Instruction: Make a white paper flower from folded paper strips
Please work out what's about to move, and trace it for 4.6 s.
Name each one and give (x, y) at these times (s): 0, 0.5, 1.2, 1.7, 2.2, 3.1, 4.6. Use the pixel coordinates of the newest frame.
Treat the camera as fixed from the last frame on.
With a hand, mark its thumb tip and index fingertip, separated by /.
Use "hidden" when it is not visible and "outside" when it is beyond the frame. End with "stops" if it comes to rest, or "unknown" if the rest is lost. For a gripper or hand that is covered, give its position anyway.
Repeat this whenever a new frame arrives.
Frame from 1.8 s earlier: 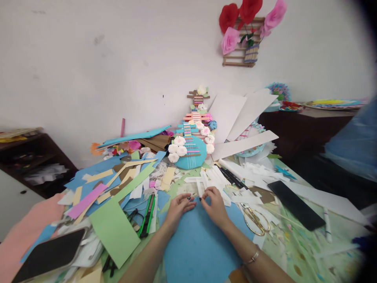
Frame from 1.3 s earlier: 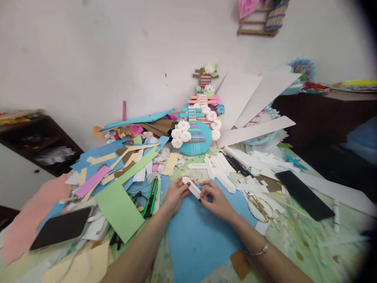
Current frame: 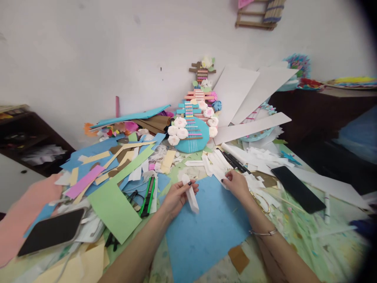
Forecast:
narrow white folded paper strip: (220, 175) (221, 175) (213, 173) (198, 185) (200, 181) (195, 182) (198, 180)
right hand: (225, 180)/(225, 179) (228, 175)/(226, 175) (220, 174)/(216, 173) (208, 183)/(203, 184) (208, 185)/(206, 182) (213, 179)/(211, 176) (216, 175)/(212, 174)

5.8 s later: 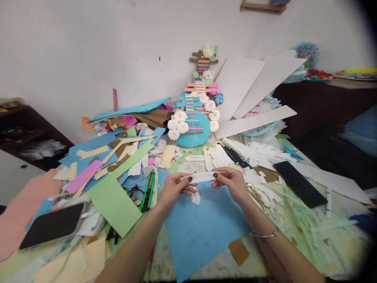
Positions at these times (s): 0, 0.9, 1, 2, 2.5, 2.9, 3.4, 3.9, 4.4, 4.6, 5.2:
right hand: (215, 175)/(212, 172) (212, 179)/(210, 172) (212, 179)/(210, 173) (215, 180)/(210, 174) (215, 180)/(209, 176) (212, 183)/(207, 177) (215, 175)/(218, 173) stops

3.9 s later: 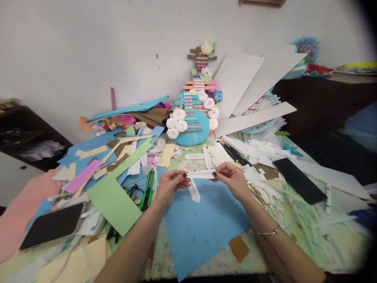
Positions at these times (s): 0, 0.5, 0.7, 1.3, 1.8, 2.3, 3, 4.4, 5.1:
narrow white folded paper strip: (200, 175) (200, 176) (199, 176) (200, 177) (201, 176) (203, 177) (193, 179) (197, 184) (192, 183)
white folded paper strip: hidden hidden hidden hidden hidden hidden hidden (195, 175) (209, 167)
left hand: (187, 174)/(187, 173) (187, 174)/(186, 174) (187, 174)/(186, 174) (189, 177)/(190, 172) (191, 179)/(192, 175) (191, 179)/(192, 177) (191, 176)/(189, 171) (195, 180)/(196, 179) (192, 177)/(187, 177)
right hand: (214, 174)/(217, 174) (214, 175)/(217, 175) (214, 175)/(217, 175) (214, 176)/(215, 172) (212, 177)/(208, 173) (214, 178)/(209, 176) (200, 188)/(199, 184) (203, 182)/(199, 180) (212, 172)/(214, 170)

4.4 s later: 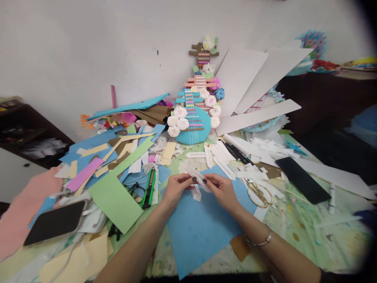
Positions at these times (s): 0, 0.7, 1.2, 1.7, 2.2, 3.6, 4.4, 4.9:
white folded paper strip: (196, 174) (210, 166) (196, 176) (197, 177) (194, 174) hidden hidden hidden
left hand: (196, 179)/(197, 178) (193, 176)/(189, 176) (195, 177)/(189, 173) (199, 182)/(193, 172) (197, 178)/(193, 172) (190, 174)/(187, 171) (190, 177)/(189, 174) (189, 177)/(189, 178)
right hand: (205, 180)/(201, 179) (214, 171)/(216, 169) (203, 181)/(204, 182) (204, 181)/(203, 182) (203, 181)/(203, 178) (209, 178)/(207, 173) (213, 178)/(206, 174) (212, 176)/(209, 176)

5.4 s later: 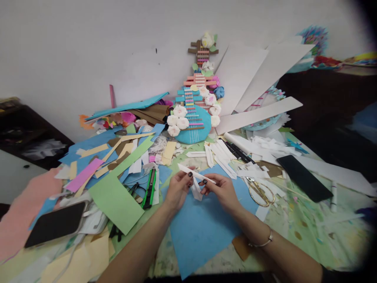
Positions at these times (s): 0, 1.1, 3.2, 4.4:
narrow white folded paper strip: (197, 174) (172, 175) (183, 174) (189, 177)
left hand: (193, 174)/(193, 168) (175, 163)/(181, 166) (196, 177)/(191, 183) (200, 189)/(199, 188)
right hand: (204, 180)/(201, 179) (213, 173)/(210, 171) (198, 185)/(197, 183) (208, 176)/(210, 177)

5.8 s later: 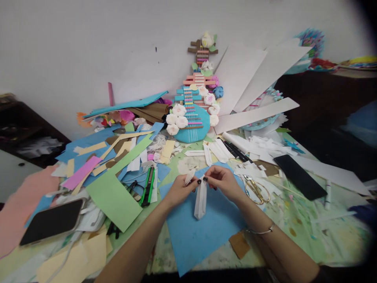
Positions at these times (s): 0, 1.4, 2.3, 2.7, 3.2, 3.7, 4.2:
white folded paper strip: (201, 198) (201, 170) (201, 177) stops
narrow white folded paper strip: (190, 177) (172, 169) (174, 172) (174, 172) (173, 172) (174, 171) (177, 172)
left hand: (202, 181)/(200, 188) (191, 171)/(189, 172) (191, 173)/(193, 178) (190, 171)/(192, 173) (193, 176)/(193, 174) (192, 174)/(191, 175) (191, 174)/(188, 177)
right hand: (204, 177)/(208, 179) (215, 172)/(214, 160) (211, 174)/(205, 170) (210, 175)/(209, 171) stops

